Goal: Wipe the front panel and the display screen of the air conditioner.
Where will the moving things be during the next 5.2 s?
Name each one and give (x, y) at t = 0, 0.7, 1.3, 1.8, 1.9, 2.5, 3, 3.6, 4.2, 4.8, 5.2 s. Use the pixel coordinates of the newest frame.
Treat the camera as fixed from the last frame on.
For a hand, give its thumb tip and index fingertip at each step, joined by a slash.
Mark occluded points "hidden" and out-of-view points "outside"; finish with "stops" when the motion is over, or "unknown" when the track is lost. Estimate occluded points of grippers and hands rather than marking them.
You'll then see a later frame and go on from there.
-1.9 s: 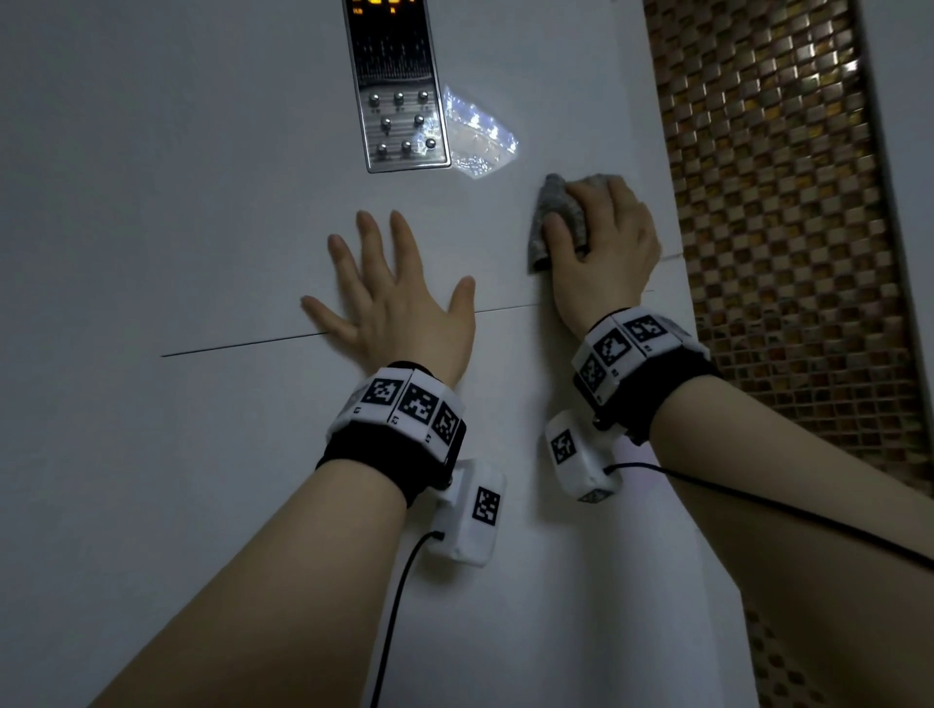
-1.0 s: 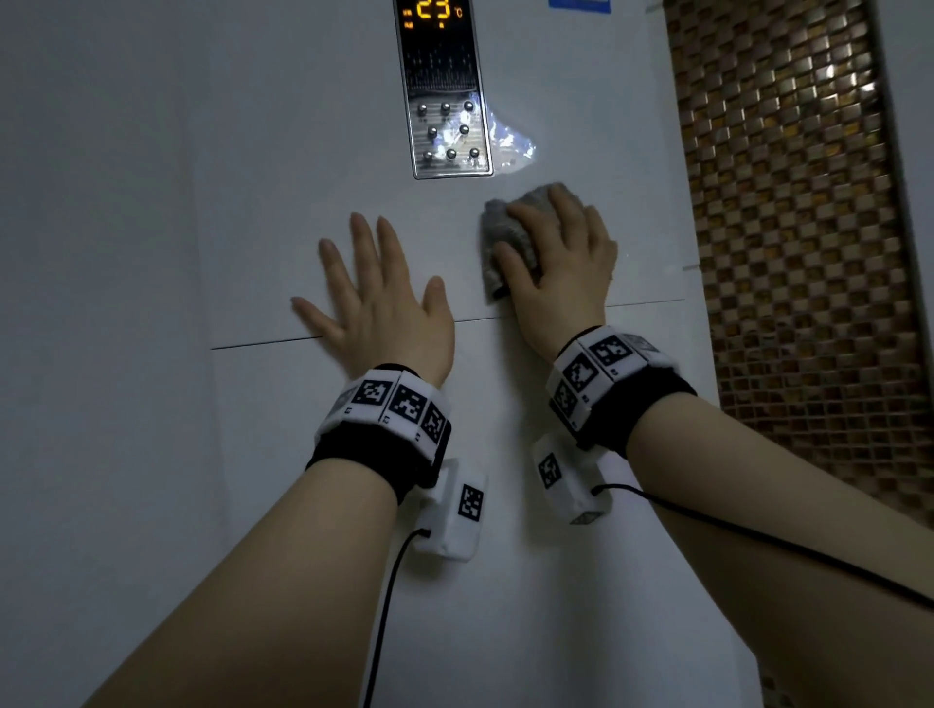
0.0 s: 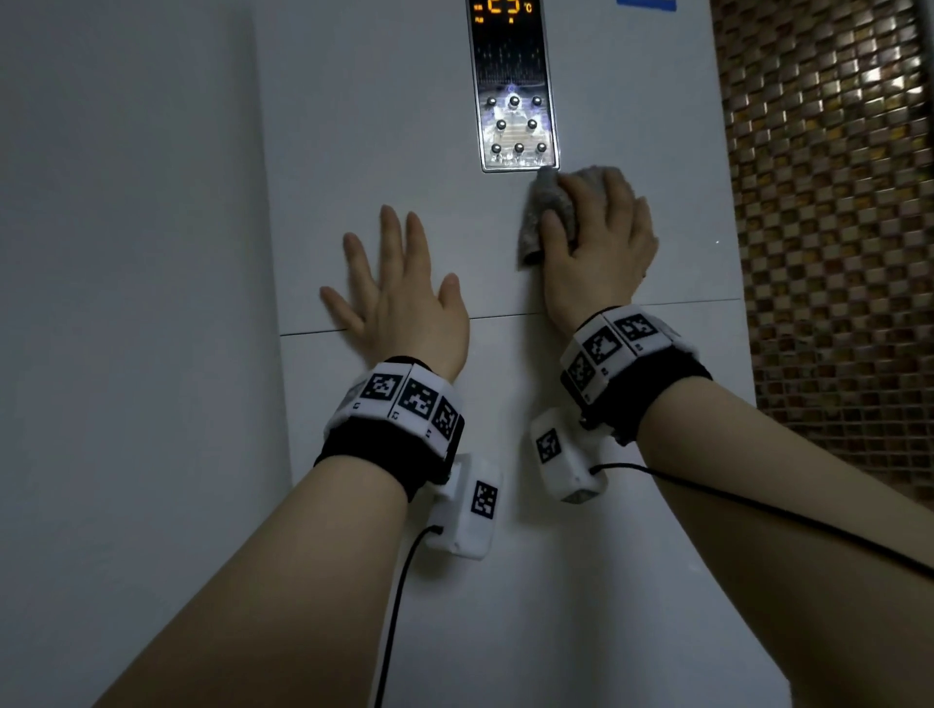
gray cleaning cloth: (563, 212) (487, 217) (426, 225) (390, 213) (391, 209) (313, 231) (310, 183) (333, 146) (346, 110) (412, 107) (424, 135)
left hand: (437, 272)/(399, 211) (372, 265)/(320, 215) (344, 274)/(293, 218) (290, 273)/(259, 231) (282, 277)/(265, 236) (273, 280)/(274, 244) (275, 232)/(272, 188) (272, 207)/(272, 169) (275, 216)/(276, 185) (280, 169)/(267, 154) (293, 164)/(264, 146)
right hand: (548, 217)/(561, 179) (477, 222)/(483, 180) (411, 239)/(412, 194) (377, 225)/(372, 182) (362, 227)/(360, 184) (305, 238)/(290, 201) (294, 196)/(283, 156) (318, 159)/(310, 125) (314, 135)/(316, 101) (381, 126)/(403, 98) (398, 158)/(424, 118)

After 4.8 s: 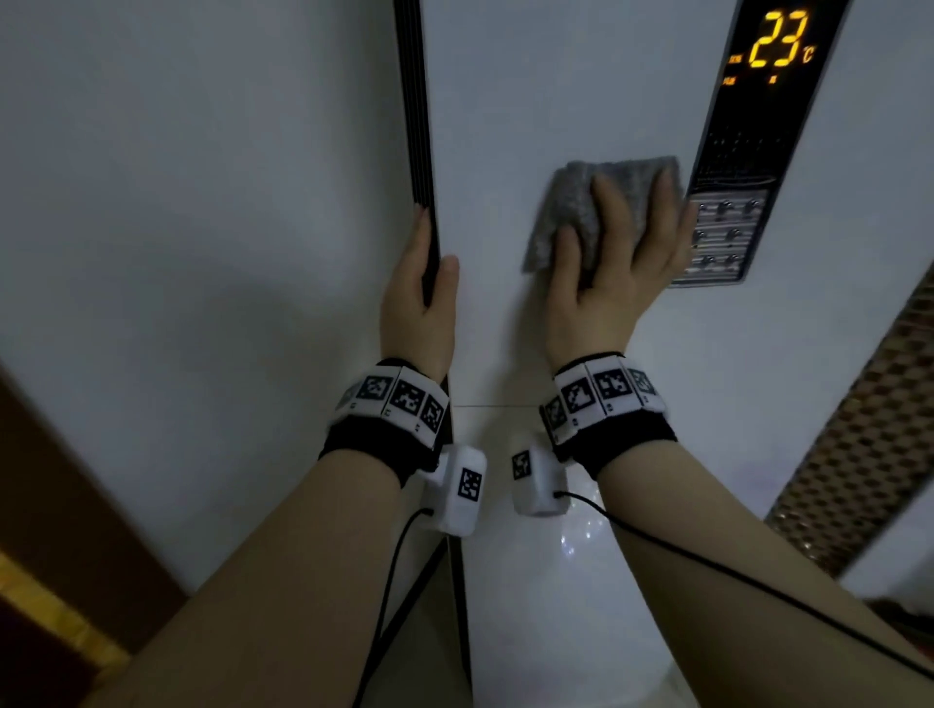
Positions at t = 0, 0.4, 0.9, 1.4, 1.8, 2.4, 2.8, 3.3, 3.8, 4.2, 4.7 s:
gray cleaning cloth: (604, 213) (609, 248) (718, 258) (690, 271) (719, 274) (799, 250) (797, 244) (741, 239) (838, 237) (863, 233) (869, 217)
left hand: (447, 260)/(421, 213) (460, 255)/(418, 204) (485, 240)/(410, 179) (516, 243)/(408, 184) (541, 236)/(429, 185) (590, 237)/(470, 180) (634, 247)/(519, 178) (639, 240)/(523, 175) (670, 223)/(588, 138) (720, 218)/(633, 135) (740, 211)/(643, 133)
right hand: (564, 233)/(593, 189) (576, 272)/(612, 218) (679, 259)/(742, 230) (657, 279)/(730, 242) (688, 282)/(766, 252) (768, 256)/(847, 228) (766, 251)/(837, 216) (709, 264)/(756, 201) (810, 240)/(870, 204) (842, 236)/(897, 196) (857, 224)/(908, 177)

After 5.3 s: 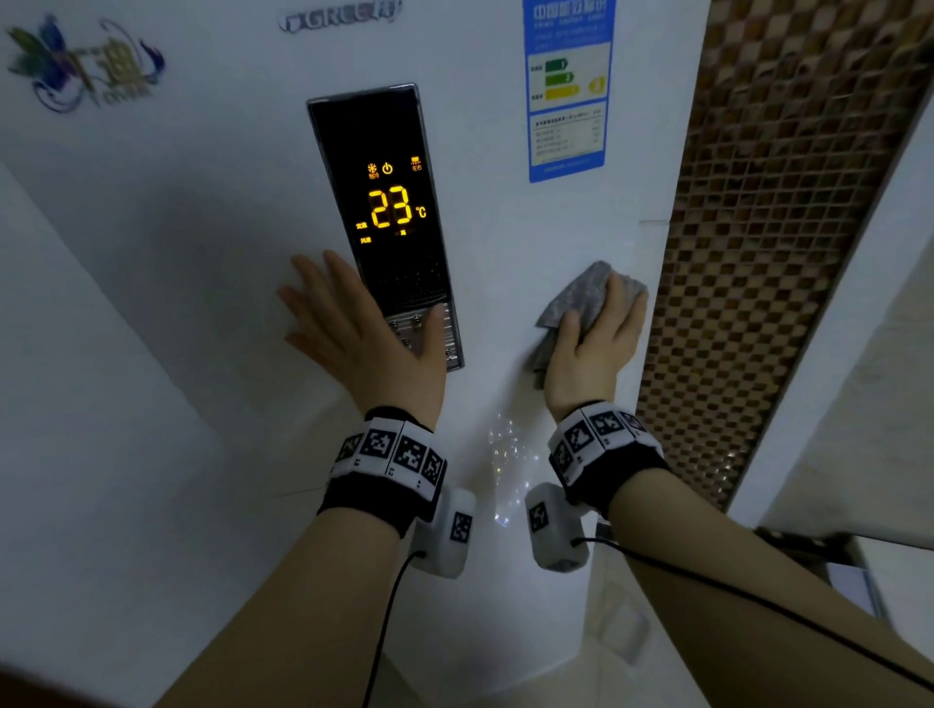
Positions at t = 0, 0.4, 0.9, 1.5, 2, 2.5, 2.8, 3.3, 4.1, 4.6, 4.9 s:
gray cleaning cloth: (588, 307) (579, 268) (616, 228) (569, 229) (571, 223) (493, 229) (471, 230) (441, 236) (410, 244) (324, 264) (293, 278)
left hand: (439, 302)/(329, 257) (421, 281)/(304, 237) (420, 275)/(303, 231) (419, 277)/(303, 234) (397, 272)/(286, 221) (359, 273)/(256, 215) (340, 281)/(240, 218) (295, 283)/(193, 218) (215, 294)/(107, 235) (180, 311)/(80, 261) (157, 314)/(81, 257)
right hand: (577, 309)/(616, 275) (570, 273)/(601, 227) (605, 229)/(644, 188) (556, 244)/(579, 193) (542, 238)/(571, 188) (475, 252)/(491, 193) (449, 260)/(462, 204) (423, 263)/(433, 205) (386, 269)/(403, 222) (312, 287)/(320, 237) (277, 298)/(284, 240)

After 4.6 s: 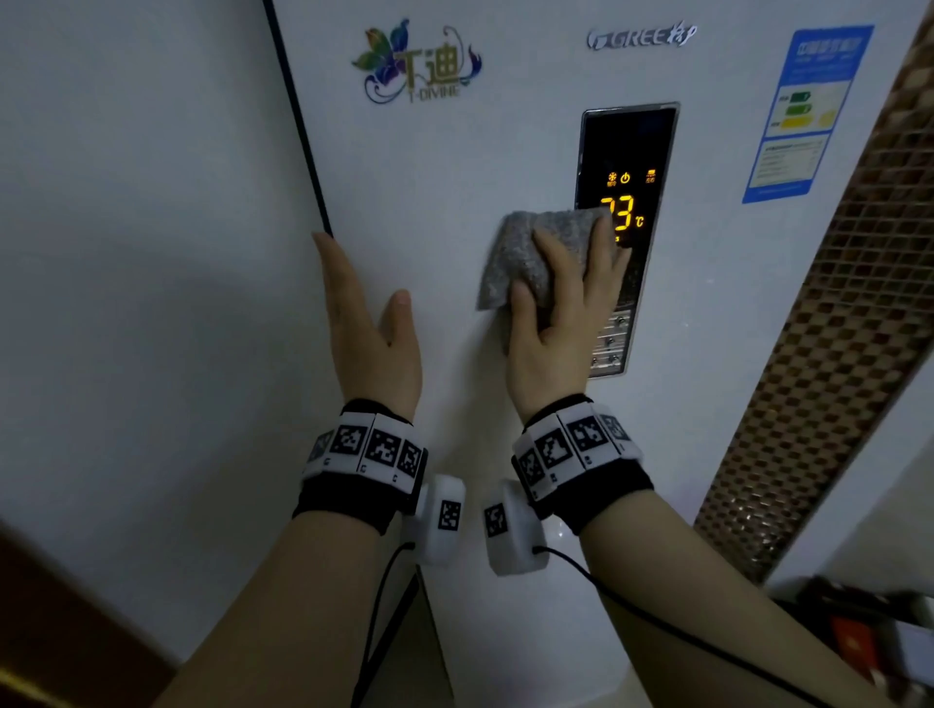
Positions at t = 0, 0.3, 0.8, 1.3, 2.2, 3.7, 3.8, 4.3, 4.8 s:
gray cleaning cloth: (541, 261) (516, 271) (486, 268) (478, 266) (396, 252) (515, 175) (499, 179) (592, 161) (633, 168)
left hand: (393, 293)/(321, 238) (371, 294)/(320, 235) (357, 296)/(324, 233) (351, 301)/(330, 241) (333, 300)/(338, 245) (343, 251)/(313, 175) (343, 245)/(310, 171) (402, 227)/(356, 149) (460, 224)/(407, 140)
right hand: (525, 281)/(543, 235) (495, 288)/(514, 235) (474, 287)/(489, 237) (460, 286)/(472, 238) (391, 274)/(384, 229) (491, 198)/(500, 142) (478, 203)/(482, 150) (573, 185)/(593, 131) (600, 193)/(626, 136)

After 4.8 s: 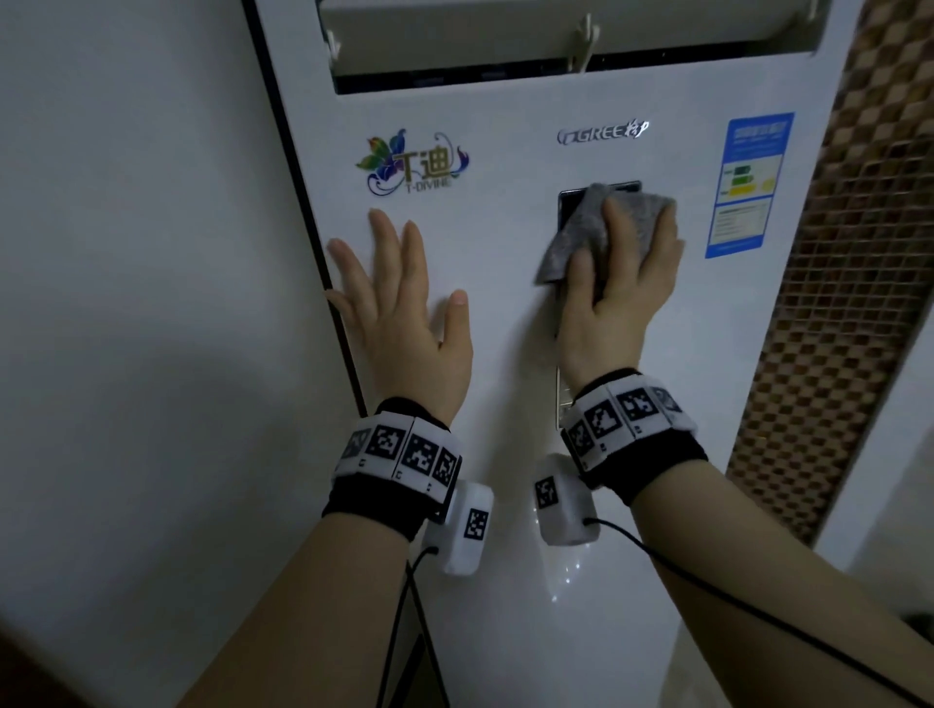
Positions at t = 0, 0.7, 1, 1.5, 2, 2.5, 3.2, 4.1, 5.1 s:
gray cleaning cloth: (604, 236) (640, 226) (695, 209) (681, 226) (731, 207) (747, 212) (783, 166) (803, 115) (681, 138)
left hand: (454, 292)/(403, 223) (522, 278)/(461, 205) (548, 268)/(489, 195) (594, 258)/(532, 189) (617, 241)/(555, 176) (621, 225)/(559, 163) (629, 196)/(569, 131) (617, 187)/(576, 111) (554, 189)/(501, 123)
right hand: (577, 259)/(595, 210) (618, 245)/(635, 195) (668, 227)/(692, 183) (664, 244)/(678, 196) (720, 221)/(738, 177) (734, 228)/(750, 186) (762, 184)/(781, 138) (788, 134)/(809, 86) (663, 173)/(674, 114)

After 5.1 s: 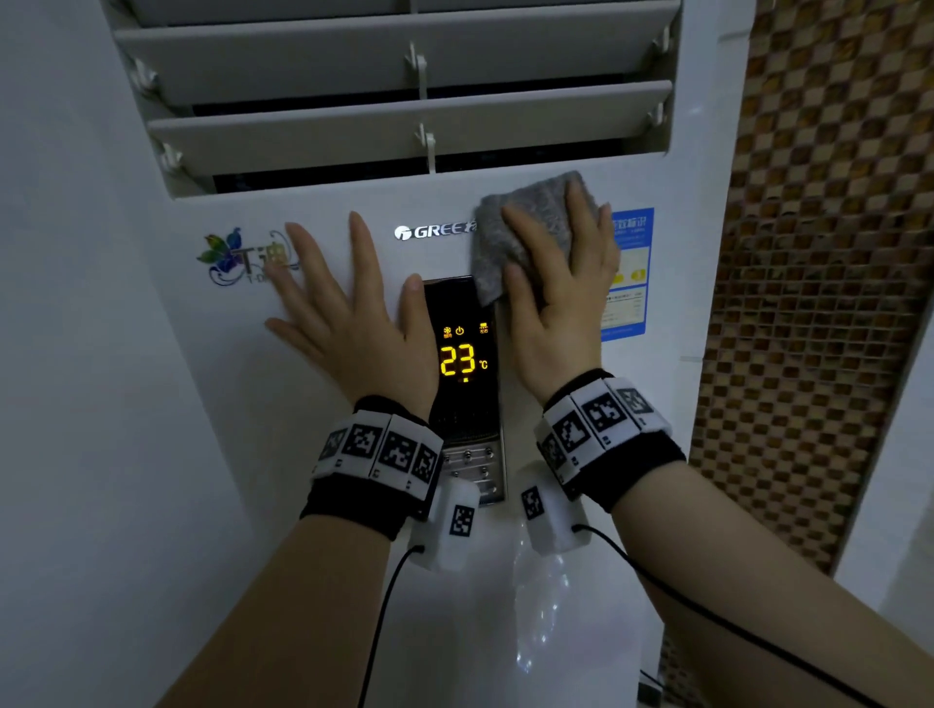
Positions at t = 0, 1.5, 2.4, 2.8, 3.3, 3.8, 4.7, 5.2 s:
gray cleaning cloth: (530, 232) (442, 261) (311, 288) (258, 291) (305, 278) (215, 306) (194, 220) (227, 223)
left hand: (410, 277)/(347, 217) (276, 307)/(206, 249) (210, 324)/(151, 273) (183, 330)/(162, 274) (175, 340)/(172, 289) (164, 345)/(173, 293) (155, 311)/(165, 254) (163, 289)/(150, 230)
right hand: (516, 264)/(521, 210) (410, 287)/(420, 235) (299, 317)/(296, 266) (256, 323)/(243, 273) (278, 309)/(284, 260) (218, 340)/(176, 291) (175, 249)/(157, 197) (222, 240)/(203, 185)

